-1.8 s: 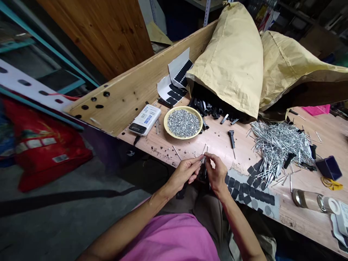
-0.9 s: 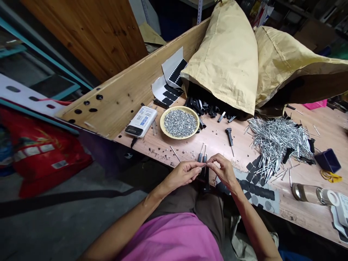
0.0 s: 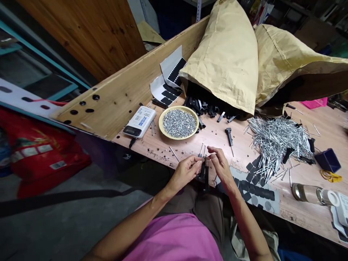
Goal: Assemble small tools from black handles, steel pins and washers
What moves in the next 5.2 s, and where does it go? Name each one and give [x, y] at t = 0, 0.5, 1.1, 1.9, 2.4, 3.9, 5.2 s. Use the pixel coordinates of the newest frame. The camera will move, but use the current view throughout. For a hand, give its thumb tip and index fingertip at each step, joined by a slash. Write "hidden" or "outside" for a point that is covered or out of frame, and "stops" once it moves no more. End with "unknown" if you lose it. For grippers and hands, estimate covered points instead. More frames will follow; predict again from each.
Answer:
black-handled pin tool: [229, 138] [230, 138] [213, 150] [185, 174] [199, 165] [203, 172] [205, 171]
black-handled pin tool: [193, 170] [196, 165] [203, 168] [212, 173] stops
left hand: [205, 162]/[204, 164] [206, 155]/[207, 156] [220, 164]/[225, 157] [199, 156]/[200, 155] [209, 158]/[210, 153] [215, 166]/[219, 161] [216, 167]/[218, 162]
right hand: [208, 155]/[206, 154] [226, 149]/[226, 149] [232, 160]/[228, 159] [219, 133]/[215, 133] [212, 150]/[217, 150] [220, 160]/[215, 160] [222, 160]/[216, 161]

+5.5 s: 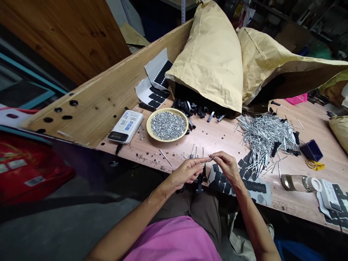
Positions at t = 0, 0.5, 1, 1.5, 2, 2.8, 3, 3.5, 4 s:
black-handled pin tool: [196, 169] [199, 168] [200, 168] [201, 169] [202, 172] [205, 172] [203, 170] [205, 171] [230, 179]
left hand: [208, 164]/[212, 158] [209, 165]/[213, 160] [211, 165]/[215, 159] [212, 166]/[216, 160] [211, 169]/[217, 165] [214, 166]/[217, 166] [214, 164]/[215, 165] [217, 165]/[217, 165] [236, 171]/[234, 167]
right hand: [213, 157]/[208, 158] [214, 158]/[210, 158] [215, 158]/[211, 157] [216, 160]/[213, 158] [218, 165]/[216, 165] [222, 162]/[217, 155] [219, 159]/[215, 157] [219, 158]/[219, 158] [226, 182]/[227, 173]

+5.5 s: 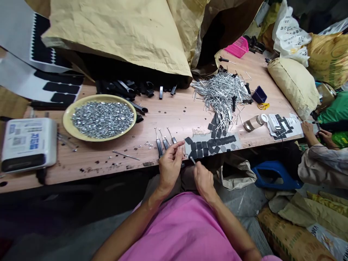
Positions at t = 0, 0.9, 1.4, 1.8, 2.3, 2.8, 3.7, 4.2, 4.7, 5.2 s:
black-handled pin tool: [194, 162] [194, 162] [211, 165] hidden hidden hidden hidden hidden hidden hidden
black-handled pin tool: [175, 142] [175, 142] [183, 151] [193, 142] [210, 162] [216, 161] [197, 160] [208, 157] [196, 164] [210, 164]
left hand: [181, 148]/[183, 143] [166, 140]/[169, 140] [176, 134]/[174, 135] [184, 130]/[183, 132] [206, 157]/[205, 160] [198, 166]/[201, 171] [176, 150]/[181, 153] [164, 146]/[166, 149] [164, 145]/[166, 147] [157, 146]/[159, 145]
right hand: [205, 164]/[203, 166] [203, 162]/[200, 165] [211, 166]/[208, 170] [232, 161]/[230, 156] [206, 163]/[204, 161] [215, 163]/[212, 165] [203, 163]/[201, 166] [206, 161]/[203, 164] [200, 163]/[197, 167] [211, 166]/[205, 170]

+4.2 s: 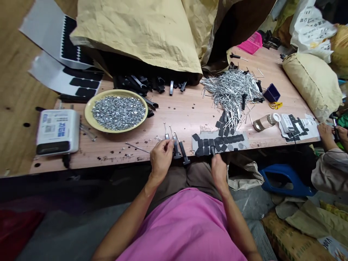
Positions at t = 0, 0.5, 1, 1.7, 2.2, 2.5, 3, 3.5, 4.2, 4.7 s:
black-handled pin tool: [215, 155] [202, 160] [215, 160] hidden hidden hidden hidden hidden hidden hidden
black-handled pin tool: [183, 152] [183, 152] [183, 152] [180, 145] [209, 159] [210, 168] [206, 159] [215, 156] [206, 161] [237, 163]
left hand: [173, 141]/[174, 144] [173, 140]/[174, 143] [165, 141]/[167, 141] [167, 140]/[170, 141] [203, 154]/[204, 159] [211, 154]/[208, 159] [200, 153]/[196, 162] [196, 152]/[195, 160] [198, 155]/[199, 162] [163, 137]/[164, 136]
right hand: [212, 159]/[209, 162] [206, 161]/[203, 164] [217, 165]/[211, 168] [180, 145]/[182, 143] [208, 159]/[204, 161] [211, 164]/[204, 167] [209, 161]/[205, 166] [210, 159]/[206, 164] [206, 163]/[202, 167] [232, 157]/[229, 156]

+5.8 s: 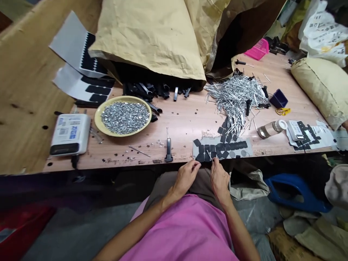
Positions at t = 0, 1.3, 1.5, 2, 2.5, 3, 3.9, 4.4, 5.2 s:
black-handled pin tool: [213, 162] [214, 162] [211, 165] [217, 182] hidden hidden hidden hidden hidden
black-handled pin tool: [169, 149] [169, 149] [168, 143] [169, 142] [191, 161] [212, 166] [201, 166] hidden hidden
left hand: [199, 165]/[201, 167] [188, 153]/[190, 154] [173, 140]/[170, 138] [172, 141]/[169, 139] [196, 148]/[193, 149] [211, 161]/[211, 162] [197, 156]/[199, 157] [191, 150]/[192, 151] [191, 136]/[194, 138]
right hand: [213, 164]/[212, 162] [212, 165]/[208, 171] [209, 166]/[206, 170] [215, 171]/[213, 175] unknown

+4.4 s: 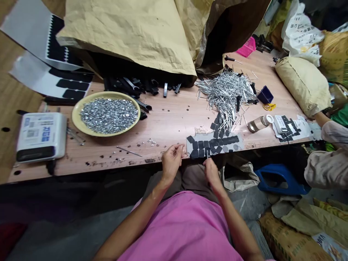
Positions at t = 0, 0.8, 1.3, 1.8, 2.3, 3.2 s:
bunch of black plastic handles: hidden hidden [162, 87] [169, 90] [170, 102] [167, 104]
bunch of black plastic handles: hidden hidden [177, 84] [180, 86] [178, 107] [185, 92]
left hand: [185, 145]/[186, 147] [185, 132]/[188, 134] [171, 92]/[169, 86] [176, 95]/[173, 95] [183, 103]/[184, 106] [176, 101]/[175, 103]

